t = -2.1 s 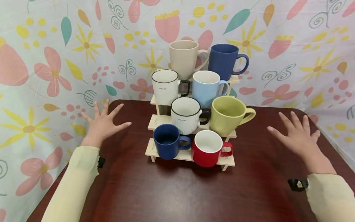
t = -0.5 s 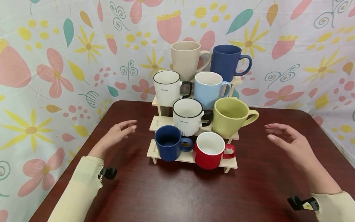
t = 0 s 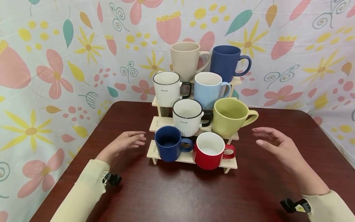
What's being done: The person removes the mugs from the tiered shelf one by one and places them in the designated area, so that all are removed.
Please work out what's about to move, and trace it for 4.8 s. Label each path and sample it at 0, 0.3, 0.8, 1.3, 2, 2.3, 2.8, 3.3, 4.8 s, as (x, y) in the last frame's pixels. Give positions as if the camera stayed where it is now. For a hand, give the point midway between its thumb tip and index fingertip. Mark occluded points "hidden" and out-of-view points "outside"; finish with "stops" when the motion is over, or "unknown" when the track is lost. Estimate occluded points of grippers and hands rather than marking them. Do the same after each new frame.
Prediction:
red mug with white inside: (209, 151) (209, 151) (209, 151) (209, 151) (209, 150) (209, 151) (209, 151) (212, 153) (245, 154)
left hand: (150, 134) (154, 139) (156, 145) stops
right hand: (260, 136) (252, 139) (241, 145) (237, 148) (233, 150) (233, 149) (234, 150) (237, 151) (273, 153)

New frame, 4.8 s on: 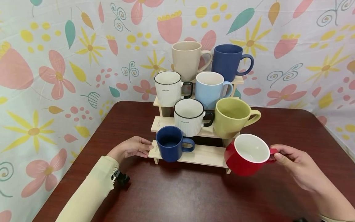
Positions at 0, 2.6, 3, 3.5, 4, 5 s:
red mug with white inside: (247, 155) (315, 99) (317, 98) (316, 102) (314, 107) (308, 110)
right hand: (276, 154) (341, 109) (339, 106) unknown

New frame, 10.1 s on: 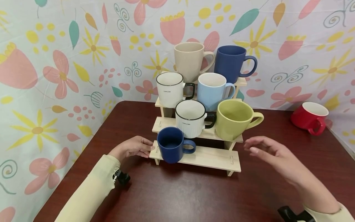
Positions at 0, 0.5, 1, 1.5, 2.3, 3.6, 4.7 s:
small dark blue mug: (171, 145) (171, 145) (171, 145) (171, 145) (171, 145) (171, 147) (188, 157)
right hand: (254, 147) (215, 147) (203, 145) (195, 145) (194, 145) (195, 150) (216, 159)

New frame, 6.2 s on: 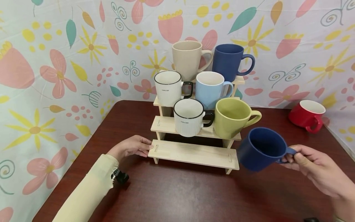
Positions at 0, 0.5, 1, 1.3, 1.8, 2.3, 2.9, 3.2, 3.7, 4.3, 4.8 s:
small dark blue mug: (261, 149) (275, 130) (285, 116) (283, 116) (282, 115) (283, 111) (280, 109) (278, 109) (281, 109) (284, 110) (285, 111)

